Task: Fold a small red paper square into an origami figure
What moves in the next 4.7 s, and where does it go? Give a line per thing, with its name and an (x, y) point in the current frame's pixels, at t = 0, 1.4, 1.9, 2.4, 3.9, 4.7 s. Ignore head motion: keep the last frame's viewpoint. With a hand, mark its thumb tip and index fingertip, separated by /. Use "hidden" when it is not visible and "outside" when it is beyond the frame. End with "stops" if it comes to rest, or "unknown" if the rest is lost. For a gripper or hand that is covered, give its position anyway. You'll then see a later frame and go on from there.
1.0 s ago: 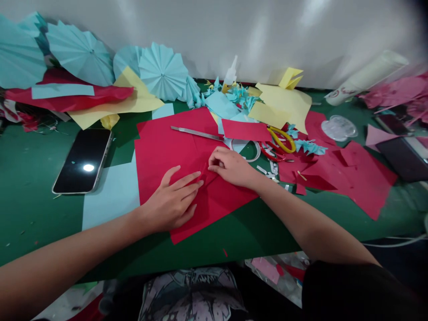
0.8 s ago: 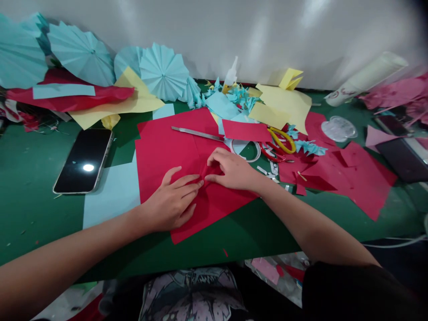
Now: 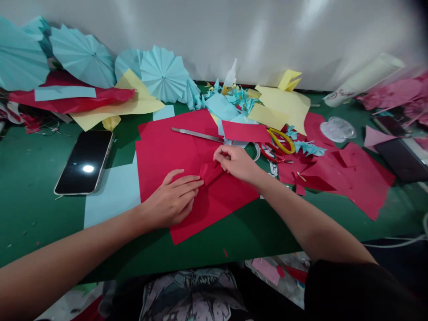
small folded red paper: (210, 174) (211, 188) stops
left hand: (193, 197)/(201, 195) (198, 211)/(209, 201) (197, 209)/(213, 195) (197, 208)/(210, 195) stops
right hand: (213, 155)/(215, 161) (216, 181)/(217, 177) (212, 178)/(215, 178) (217, 180)/(217, 178) (212, 182)/(206, 181) (211, 180)/(215, 178)

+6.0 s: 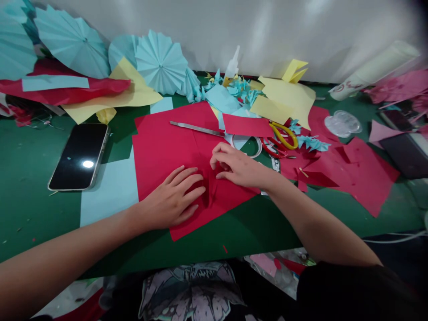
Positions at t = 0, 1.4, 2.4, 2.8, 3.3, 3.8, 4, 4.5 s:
left hand: (197, 203)/(205, 192) (196, 205)/(214, 196) (197, 209)/(215, 203) (197, 214)/(215, 209) (196, 214)/(214, 210) (196, 211)/(215, 209) (197, 212)/(216, 209) (200, 212)/(216, 201)
right hand: (217, 175)/(215, 172) (215, 177)/(210, 176) (212, 187)/(215, 176) (216, 175)/(218, 165) (214, 176)/(218, 168) (217, 183)/(219, 173) (218, 181)/(218, 172) (217, 178)/(221, 169)

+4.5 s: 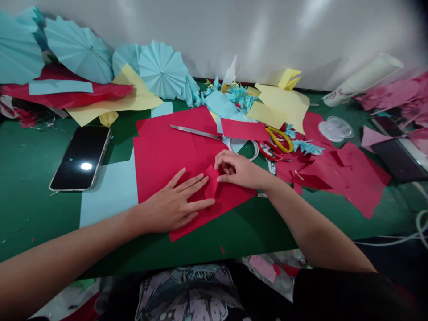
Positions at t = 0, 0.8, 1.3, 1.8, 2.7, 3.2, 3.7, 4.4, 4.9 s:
left hand: (198, 213)/(214, 202) (197, 209)/(210, 194) (196, 207)/(214, 193) (196, 204)/(208, 192) (202, 232)/(217, 210) (194, 228)/(215, 209) (196, 225)/(207, 204) (197, 226)/(204, 212) (198, 224)/(212, 195)
right hand: (215, 180)/(218, 171) (224, 175)/(208, 171) (218, 177)/(207, 171) (220, 177)/(215, 179) (218, 181)/(216, 177) (214, 187)/(216, 183) (212, 187)/(215, 183) (206, 182)/(214, 182) (207, 183)/(214, 183)

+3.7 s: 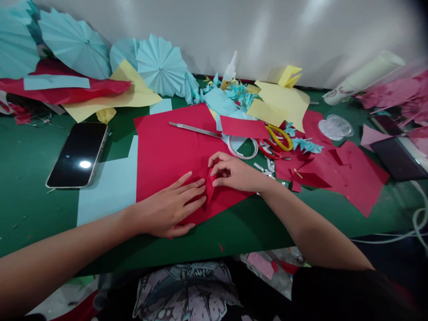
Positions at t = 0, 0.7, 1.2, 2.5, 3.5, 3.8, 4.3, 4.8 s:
left hand: (195, 223)/(206, 202) (195, 223)/(203, 210) (197, 221)/(211, 193) (191, 226)/(212, 204) (195, 225)/(212, 207) (195, 223)/(212, 205) (195, 223)/(214, 196) (197, 223)/(214, 198)
right hand: (210, 184)/(214, 181) (205, 180)/(213, 180) (206, 180)/(213, 181) (206, 181)/(213, 182) (211, 178)/(218, 178) (217, 171)/(215, 167) (219, 176)/(214, 168) (218, 174)/(211, 175)

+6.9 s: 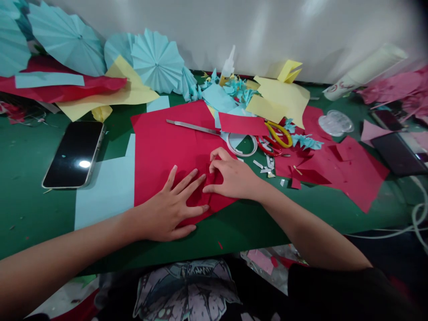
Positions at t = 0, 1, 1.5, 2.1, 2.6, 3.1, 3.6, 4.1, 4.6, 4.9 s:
small folded red paper: (207, 188) (208, 188) (207, 187) (207, 187) (205, 183) (203, 185) (202, 185) (200, 187) (196, 188) (195, 189)
left hand: (197, 227)/(209, 209) (198, 228)/(211, 210) (197, 228)/(210, 210) (197, 229)/(210, 211) (194, 219)/(214, 206) (191, 202)/(198, 200) (193, 199)/(198, 194) (193, 203)/(198, 198) (189, 186)/(190, 187) (188, 186)/(190, 190)
right hand: (203, 189)/(212, 175) (203, 191)/(213, 175) (211, 176)/(213, 166) (207, 180)/(212, 169) (212, 175)/(200, 178) (208, 181)/(210, 177) (208, 181)/(205, 185) (206, 183)/(202, 188) (205, 182)/(201, 186) (208, 181)/(194, 189)

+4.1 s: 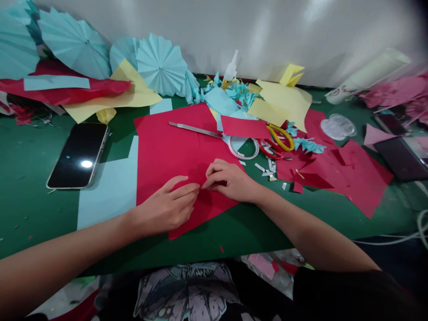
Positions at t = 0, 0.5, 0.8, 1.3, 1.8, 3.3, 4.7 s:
small folded red paper: (201, 189) (198, 190) (196, 192) (197, 193) (198, 192) (205, 185) (209, 182)
left hand: (194, 205)/(200, 200) (190, 188)/(192, 189) (190, 189)/(191, 192) (189, 192)/(189, 198) (187, 205)/(188, 206) (191, 204)/(197, 200) (192, 214)/(192, 211)
right hand: (207, 185)/(203, 190) (207, 184)/(203, 188) (209, 184)/(196, 192) (212, 184)/(198, 193) (211, 183)/(199, 193) (216, 179)/(213, 189) (226, 175)/(218, 179)

